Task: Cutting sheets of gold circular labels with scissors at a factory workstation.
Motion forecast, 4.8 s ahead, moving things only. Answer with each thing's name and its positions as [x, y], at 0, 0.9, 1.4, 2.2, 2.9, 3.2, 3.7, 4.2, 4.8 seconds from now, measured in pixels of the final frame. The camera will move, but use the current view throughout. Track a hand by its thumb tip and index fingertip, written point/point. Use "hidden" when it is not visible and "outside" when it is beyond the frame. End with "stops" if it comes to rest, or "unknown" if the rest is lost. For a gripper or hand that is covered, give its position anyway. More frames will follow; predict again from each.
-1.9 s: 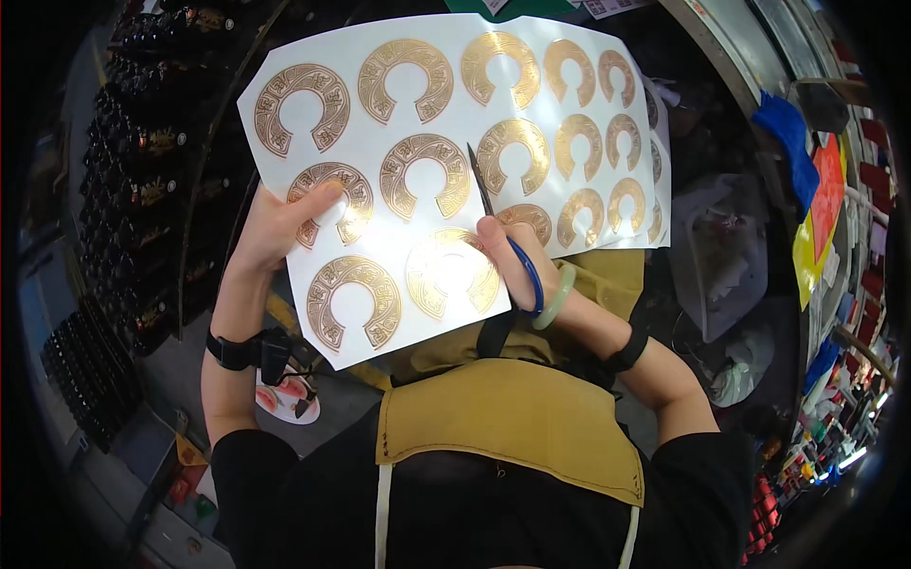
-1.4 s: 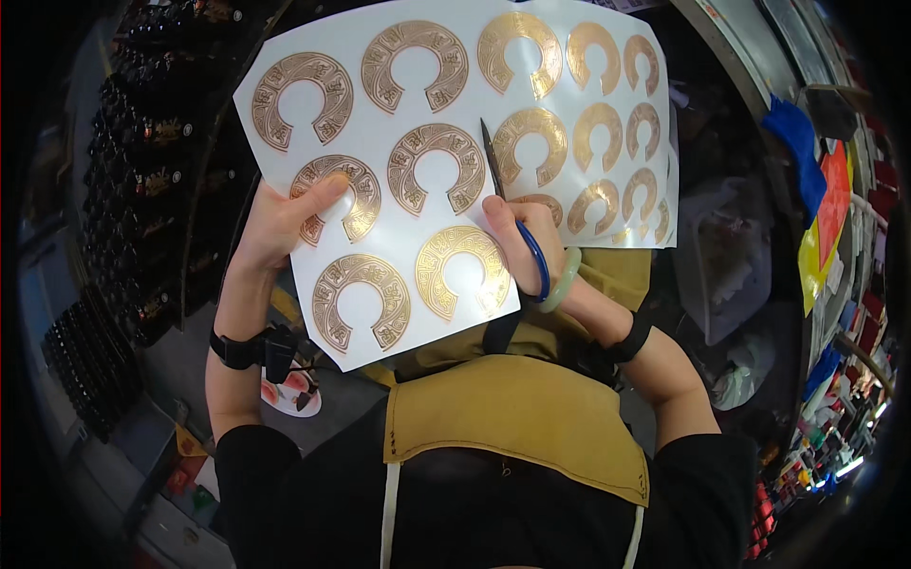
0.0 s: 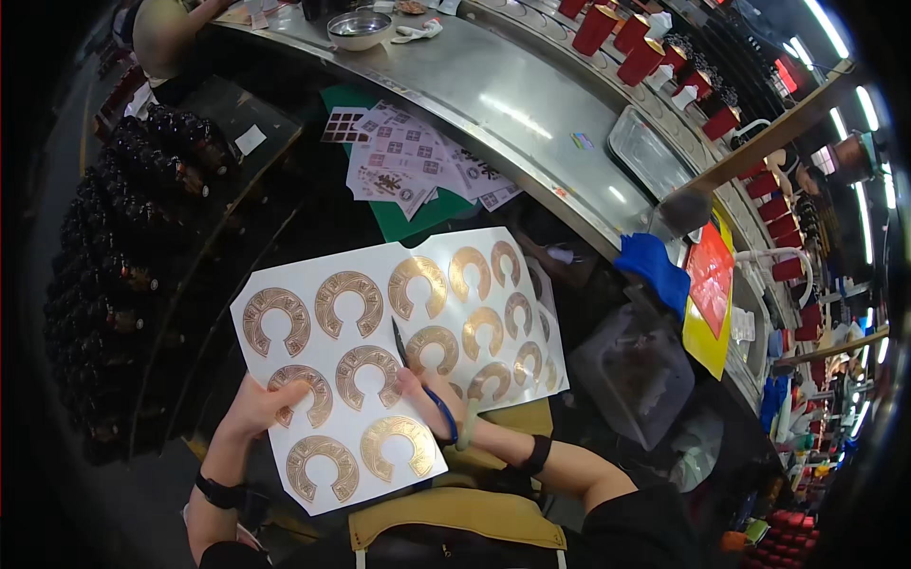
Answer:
blue-handled scissors: [419, 380] [443, 373] [437, 374] [433, 356] [426, 339] [431, 330] [425, 332] [424, 324] [430, 310]
left hand: [305, 388]/[309, 358] [308, 334]/[312, 319] [313, 333]/[317, 320] [302, 328]/[307, 313] [301, 324]/[306, 311] [305, 328]/[310, 313] [307, 325]/[311, 309] [306, 328]/[311, 310] [314, 329]/[318, 315]
right hand: [398, 374]/[396, 395] [432, 353]/[408, 389] [421, 367]/[418, 394] [420, 354]/[426, 385] [408, 336]/[418, 377] [431, 306]/[387, 341] [416, 319]/[404, 359] [407, 315]/[407, 357] [411, 291]/[395, 336]

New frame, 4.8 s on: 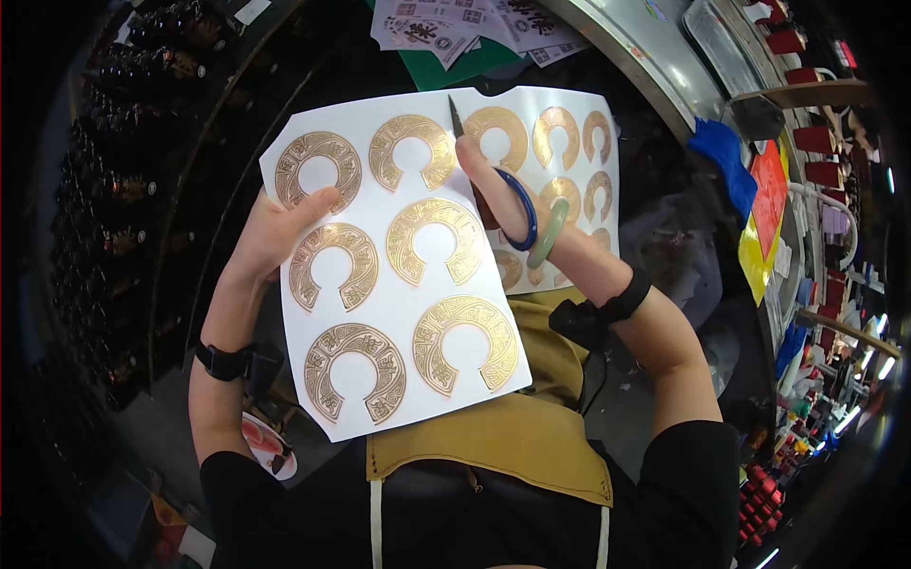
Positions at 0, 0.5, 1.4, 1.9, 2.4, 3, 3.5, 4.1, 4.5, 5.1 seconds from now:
blue-handled scissors: [481, 164] [474, 159] [452, 140] [450, 148] [459, 156] [750, 288] [778, 342] [758, 293] [630, 217] [622, 191]
gold ring label sheet: [441, 235] [436, 239] [433, 225] [528, 187] [528, 187] [528, 187] [528, 187] [528, 187] [528, 187] [537, 189]
six-ring gold label sheet piece: hidden hidden hidden [378, 253] [389, 238] [684, 218] [782, 306] [785, 255] stops
left hand: [334, 191]/[339, 174] [332, 193]/[337, 173] [327, 189]/[334, 173] [332, 199]/[331, 179] [330, 186]/[334, 168] [497, 154]/[486, 112] [437, 170]/[441, 109] [442, 173]/[453, 123] [440, 215]/[429, 165] [468, 201]/[435, 198]
right hand: [462, 138]/[434, 196] [467, 120]/[416, 186] [432, 117]/[402, 156] [447, 99]/[402, 150] [433, 164]/[441, 190] [736, 275]/[737, 256] [790, 337]/[788, 340] [752, 281]/[742, 282] [613, 229]/[629, 230] [599, 210]/[606, 202]

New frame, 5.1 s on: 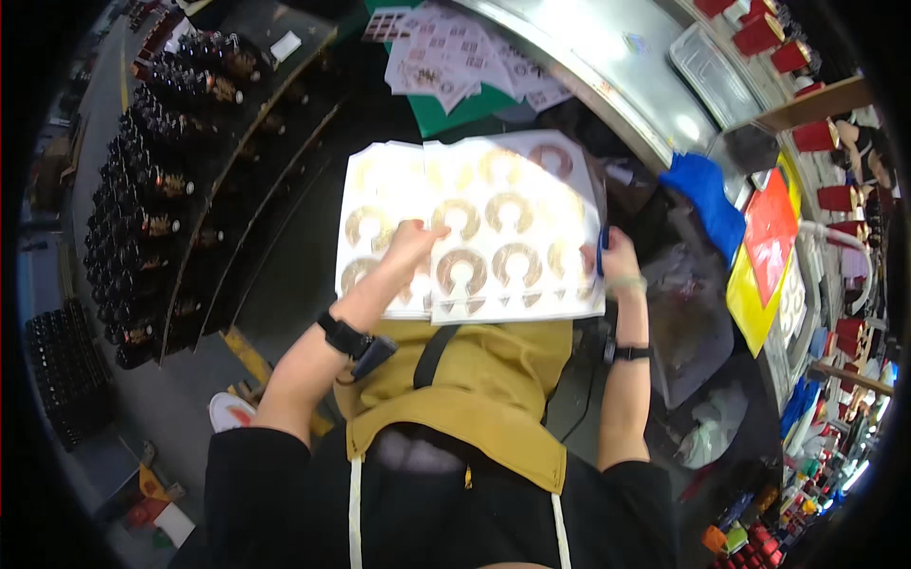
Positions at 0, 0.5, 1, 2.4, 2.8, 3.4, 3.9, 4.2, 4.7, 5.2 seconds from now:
blue-handled scissors: [605, 230] [642, 229] [620, 277] [589, 272] [543, 137] [488, 104] [530, 86] [529, 95] [673, 67] [635, 70]
gold ring label sheet: [510, 225] [497, 194] [514, 250] [542, 147] [444, 95] [390, 76] [437, 48] [438, 57] stops
gold ring label sheet: [379, 228] [379, 228] [399, 236] [462, 236] [446, 240] [450, 237] [442, 234] [445, 234] [453, 243] [448, 244]
left hand: [448, 233]/[426, 229] [434, 229]/[443, 224] [357, 220]/[330, 197] [381, 228]/[376, 209] [380, 233]/[370, 217] [378, 237]/[370, 224] [375, 238]/[371, 225] [375, 236]/[369, 224] [375, 238]/[377, 230] [346, 239]/[352, 237]
right hand: [579, 249]/[589, 242] [596, 254]/[620, 242] [601, 299]/[607, 290] [588, 266]/[590, 251] [521, 136]/[537, 132] [467, 111]/[476, 106] [509, 82]/[518, 82] [506, 94]/[513, 98] [666, 64]/[678, 62] [597, 151]/[605, 135]

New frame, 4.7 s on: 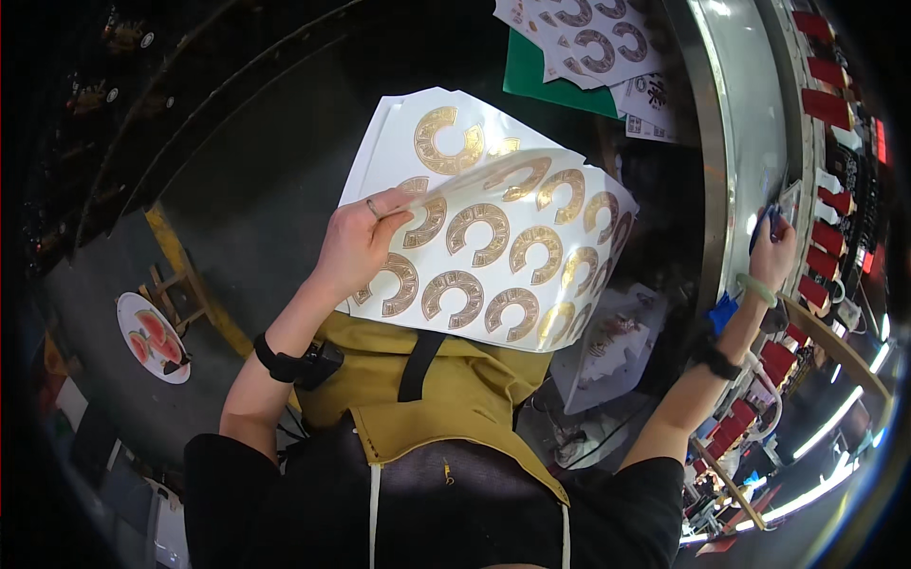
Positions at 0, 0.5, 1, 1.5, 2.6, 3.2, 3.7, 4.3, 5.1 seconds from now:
blue-handled scissors: [770, 220] [751, 207] stops
gold ring label sheet: [487, 249] [489, 260] [488, 234] [483, 227] [545, 352] [539, 286] [557, 222] [576, 232] [534, 261]
left hand: [404, 216]/[406, 200] [366, 209]/[374, 206] [401, 234]/[396, 182] [385, 157]/[370, 125] [438, 366]/[471, 349] [379, 241]/[370, 224] [420, 169]/[431, 134] [421, 114]/[427, 74] [398, 147]/[406, 135]
right hand: [769, 217]/[775, 219] [671, 241]/[684, 229] [596, 270]/[603, 268] [587, 281]/[603, 264] [627, 359]/[626, 361] [637, 339]/[644, 338] [636, 306]/[656, 289] [645, 306]/[665, 292] [630, 295]/[627, 281]

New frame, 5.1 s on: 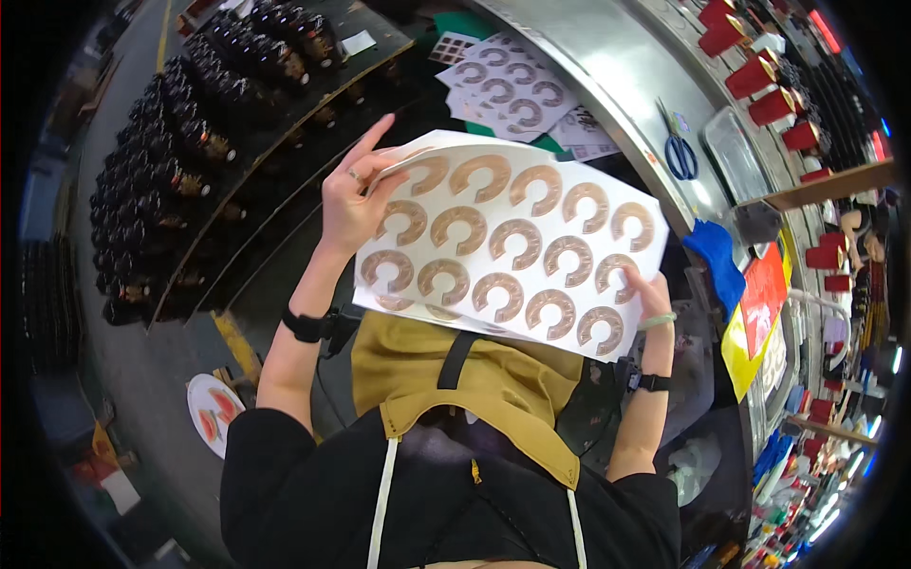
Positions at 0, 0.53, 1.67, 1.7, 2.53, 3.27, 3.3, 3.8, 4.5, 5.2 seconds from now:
blue-handled scissors: [676, 144] [676, 144] [676, 145] [673, 143] [601, 219] [460, 285] [460, 285] [459, 293] [453, 297] [450, 307]
gold ring label sheet: [512, 246] [496, 259] [451, 218] [448, 220] [421, 154] [425, 152] [425, 152] [431, 160] [434, 191] [424, 216]
left hand: [398, 179]/[398, 168] [348, 187]/[337, 187] [334, 218]/[338, 204] [331, 220]/[336, 205] [301, 191]/[301, 178] [305, 175]/[304, 160] [305, 176]/[303, 160] [308, 179]/[308, 162] [317, 199]/[319, 182] [323, 214]/[322, 202]
right hand: [625, 270]/[621, 263] [593, 266]/[609, 249] [686, 162]/[693, 154] [684, 161]/[691, 152] [578, 246]/[596, 240] [453, 294]/[453, 316] [451, 291]/[451, 316] [448, 300]/[457, 333] [437, 303]/[452, 331] [443, 305]/[450, 344]

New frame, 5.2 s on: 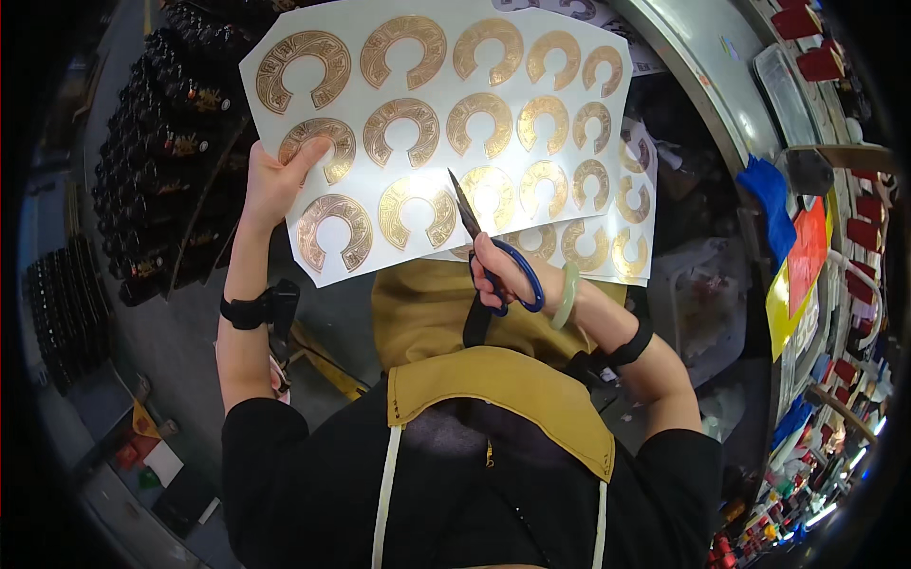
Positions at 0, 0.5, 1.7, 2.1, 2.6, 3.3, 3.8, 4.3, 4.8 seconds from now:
blue-handled scissors: [480, 239] [479, 229] [458, 209] [466, 208] [462, 201] [472, 177] [476, 161] [477, 144] [478, 132]
gold ring label sheet: [444, 135] [436, 148] [427, 172] [431, 185] [429, 187] [439, 197] [441, 203] [437, 203] [440, 195]
left hand: [324, 146]/[322, 133] [332, 159]/[338, 143] [316, 185]/[324, 168] [320, 196]/[328, 177] [324, 203]/[330, 183] [327, 213]/[334, 191] [332, 219]/[339, 193] [339, 211]/[347, 188] [349, 204]/[356, 186]
right hand: [471, 237]/[481, 281] [462, 207]/[454, 251] [435, 202]/[447, 245] [462, 187]/[420, 226] [449, 189]/[434, 237] [482, 153]/[443, 222] [482, 136]/[445, 205] [482, 109]/[440, 179] [474, 103]/[439, 159]

